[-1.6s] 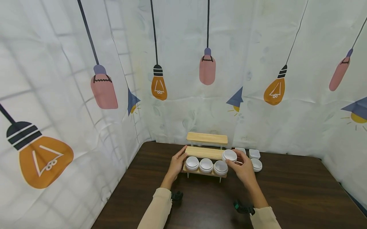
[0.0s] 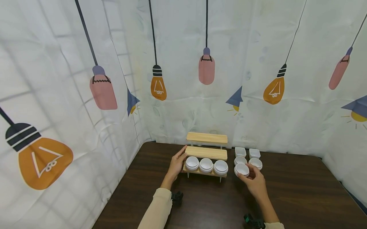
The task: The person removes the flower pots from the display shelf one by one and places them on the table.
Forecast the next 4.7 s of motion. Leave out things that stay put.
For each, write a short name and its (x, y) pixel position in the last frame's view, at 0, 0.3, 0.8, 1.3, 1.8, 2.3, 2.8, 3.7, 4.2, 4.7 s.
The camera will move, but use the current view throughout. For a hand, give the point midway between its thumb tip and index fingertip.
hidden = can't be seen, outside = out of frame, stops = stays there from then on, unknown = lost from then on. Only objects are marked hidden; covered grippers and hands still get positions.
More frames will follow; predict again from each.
right hand: (238, 170) (238, 173) (238, 175) (237, 175) (238, 175) (238, 175) (238, 175) (242, 168) (226, 166) (217, 168)

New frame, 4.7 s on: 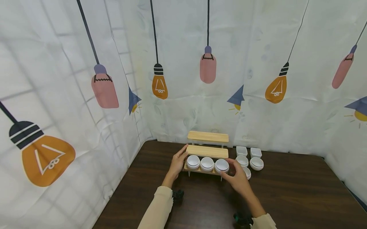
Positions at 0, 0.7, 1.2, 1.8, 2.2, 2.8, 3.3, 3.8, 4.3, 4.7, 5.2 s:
round white flower pot: (222, 167) (222, 167) (222, 167) (224, 169) (226, 169) (230, 169) (238, 168) (244, 169) (248, 169) (252, 170) (256, 171)
right hand: (218, 167) (216, 166) (217, 167) (219, 168) (221, 170) (225, 170) (233, 168) (240, 169) (244, 169) (247, 170) (251, 170)

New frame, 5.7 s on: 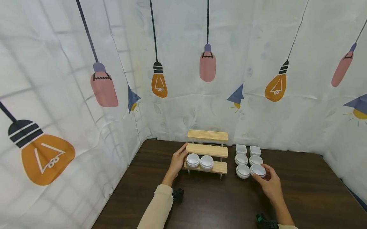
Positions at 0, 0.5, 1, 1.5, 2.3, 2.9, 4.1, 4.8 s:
right hand: (254, 171) (256, 173) (255, 174) (255, 175) (255, 175) (255, 174) (252, 165) (218, 169)

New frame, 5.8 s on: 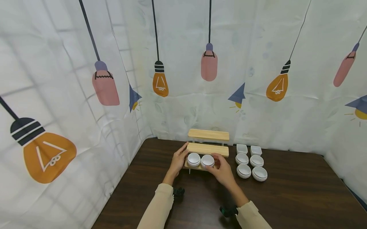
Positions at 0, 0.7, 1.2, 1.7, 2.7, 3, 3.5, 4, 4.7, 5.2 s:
round white flower pot: (208, 162) (207, 162) (208, 162) (207, 162) (211, 163) (212, 164) (215, 164) (219, 166) (226, 169) (231, 171)
right hand: (203, 161) (201, 161) (201, 161) (201, 162) (205, 163) (206, 164) (209, 165) (213, 167) (220, 169) (225, 170)

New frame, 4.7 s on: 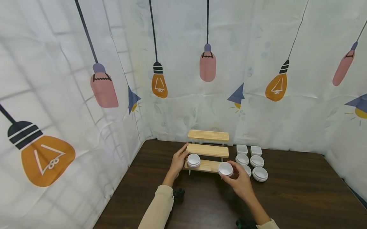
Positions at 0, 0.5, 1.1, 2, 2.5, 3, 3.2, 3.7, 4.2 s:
round white flower pot: (225, 169) (231, 171) (236, 175) (244, 179) (246, 181) (247, 183) stops
right hand: (220, 170) (225, 171) (231, 175) (239, 179) (241, 181) (242, 183) stops

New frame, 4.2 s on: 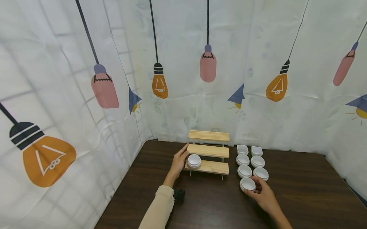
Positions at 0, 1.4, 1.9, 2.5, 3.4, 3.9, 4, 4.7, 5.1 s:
round white flower pot: (194, 162) (194, 162) (194, 162) (194, 162) (194, 161) (194, 161) (195, 161) (201, 164) (204, 165)
right hand: (243, 186) (234, 172) (215, 168) (198, 164) (188, 162) (188, 163) (189, 163) (195, 166) (198, 166)

